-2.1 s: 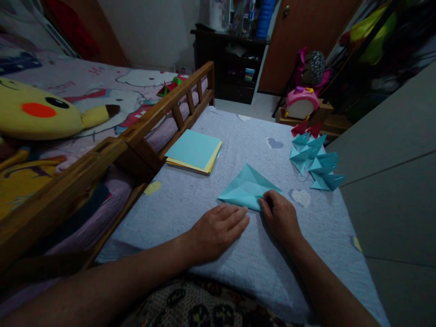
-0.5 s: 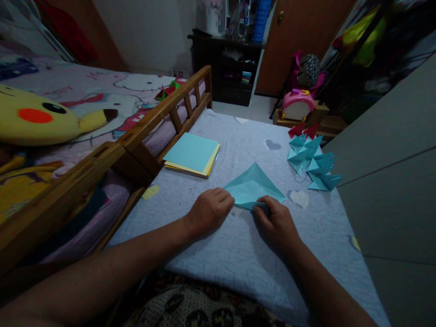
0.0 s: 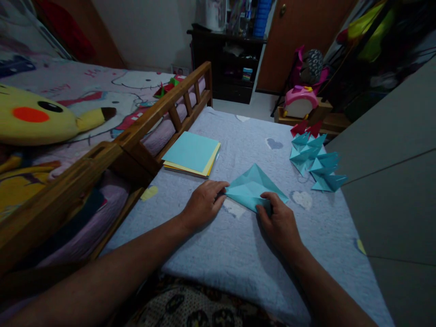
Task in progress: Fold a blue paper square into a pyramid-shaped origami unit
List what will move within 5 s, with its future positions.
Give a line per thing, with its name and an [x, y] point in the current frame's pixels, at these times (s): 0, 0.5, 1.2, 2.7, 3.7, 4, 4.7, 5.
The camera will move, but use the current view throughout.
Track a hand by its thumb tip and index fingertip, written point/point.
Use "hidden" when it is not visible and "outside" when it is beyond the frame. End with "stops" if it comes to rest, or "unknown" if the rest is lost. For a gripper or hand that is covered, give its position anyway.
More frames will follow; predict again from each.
left hand: [223, 196]/[230, 187] [226, 192]/[231, 191] [232, 218]/[238, 204] [230, 225]/[230, 201] [230, 225]/[228, 199] [228, 224]/[224, 198] [235, 225]/[233, 200] [236, 228]/[235, 200]
right hand: [260, 205]/[259, 198] [261, 204]/[253, 205] [258, 204]/[251, 204] stops

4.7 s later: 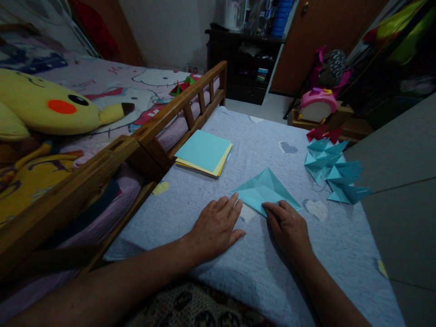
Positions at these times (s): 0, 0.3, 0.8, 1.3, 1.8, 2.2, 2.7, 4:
left hand: [243, 229]/[242, 203] [244, 232]/[245, 203] [248, 237]/[251, 206] [246, 237]/[249, 205] [246, 237]/[249, 205] [247, 237]/[249, 204] [246, 237]/[249, 204] [249, 234]/[249, 207]
right hand: [269, 209]/[262, 206] [270, 209]/[262, 206] [270, 212]/[261, 210] [267, 220]/[259, 219] [272, 212]/[265, 209] [272, 212]/[264, 209] [273, 210]/[266, 208] [277, 214]/[267, 208]

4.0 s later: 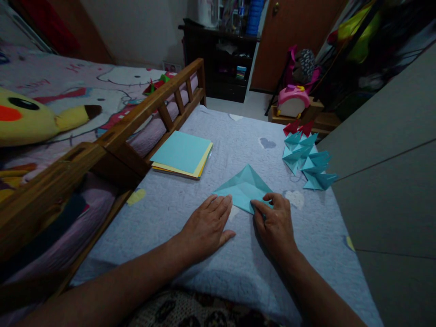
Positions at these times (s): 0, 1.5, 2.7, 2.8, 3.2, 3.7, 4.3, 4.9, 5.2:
folded blue origami paper: [247, 188] [246, 188] [247, 192] [247, 192] [247, 192] [246, 189] [246, 189] [247, 189] [257, 187]
left hand: [234, 231]/[233, 205] [235, 233]/[238, 206] [229, 227]/[222, 202] [228, 226]/[222, 202] [226, 225]/[224, 203] [228, 227]/[225, 201] [221, 221]/[218, 198] [240, 213]/[251, 199] [232, 210]/[246, 214]
right hand: [258, 208]/[249, 204] [249, 219]/[249, 205] [260, 239]/[260, 218] [265, 241]/[263, 221] [264, 221]/[267, 217] [259, 209]/[264, 203] [257, 211]/[255, 204] [257, 213]/[256, 214] [260, 215]/[261, 197]

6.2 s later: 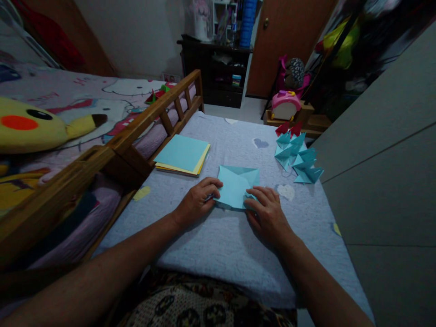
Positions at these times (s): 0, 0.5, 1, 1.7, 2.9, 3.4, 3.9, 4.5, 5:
left hand: [211, 198]/[218, 200] [214, 202]/[219, 201] [210, 198]/[214, 202] [210, 199]/[213, 200] [212, 196]/[213, 198] [212, 196]/[212, 196] [212, 195]/[214, 191] [228, 220]/[233, 210] [225, 221]/[230, 211]
right hand: [248, 209]/[243, 205] [247, 209]/[244, 211] [247, 213]/[243, 216] [251, 212]/[247, 214] [249, 205]/[250, 208] [250, 203]/[248, 194] [250, 200]/[250, 191] stops

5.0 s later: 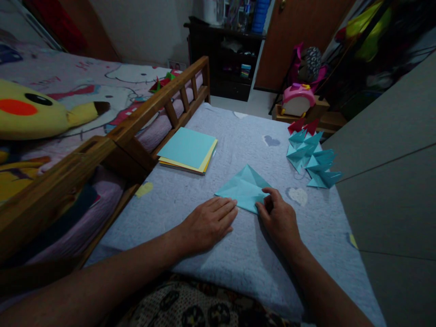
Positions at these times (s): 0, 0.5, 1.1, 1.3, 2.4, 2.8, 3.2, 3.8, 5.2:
left hand: [232, 225]/[238, 213] [231, 225]/[238, 210] [232, 224]/[238, 210] [232, 223]/[238, 211] [234, 226]/[240, 207] [236, 231]/[241, 207] [235, 231]/[240, 208] [235, 229]/[242, 209] [241, 234]/[244, 207]
right hand: [260, 202]/[261, 192] [260, 202]/[262, 192] [260, 204]/[261, 193] [259, 204]/[261, 192] [262, 202]/[264, 192] [263, 202]/[267, 191] [263, 203]/[267, 192] [264, 202]/[267, 192] [251, 218]/[244, 206]

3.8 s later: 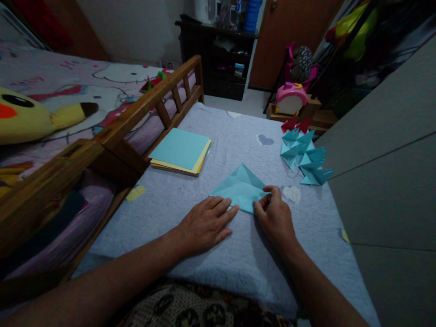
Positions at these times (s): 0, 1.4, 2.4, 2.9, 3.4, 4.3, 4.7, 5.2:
left hand: [230, 230]/[237, 209] [236, 235]/[239, 208] [234, 232]/[237, 208] [217, 213]/[224, 196] [214, 197]/[215, 197] [213, 194]/[213, 197] [206, 193]/[212, 194] [211, 196]/[212, 196]
right hand: [258, 201]/[261, 192] [246, 218]/[238, 206] [254, 217]/[243, 209] [237, 209]/[227, 203] [230, 213]/[223, 202] [222, 220]/[218, 203] stops

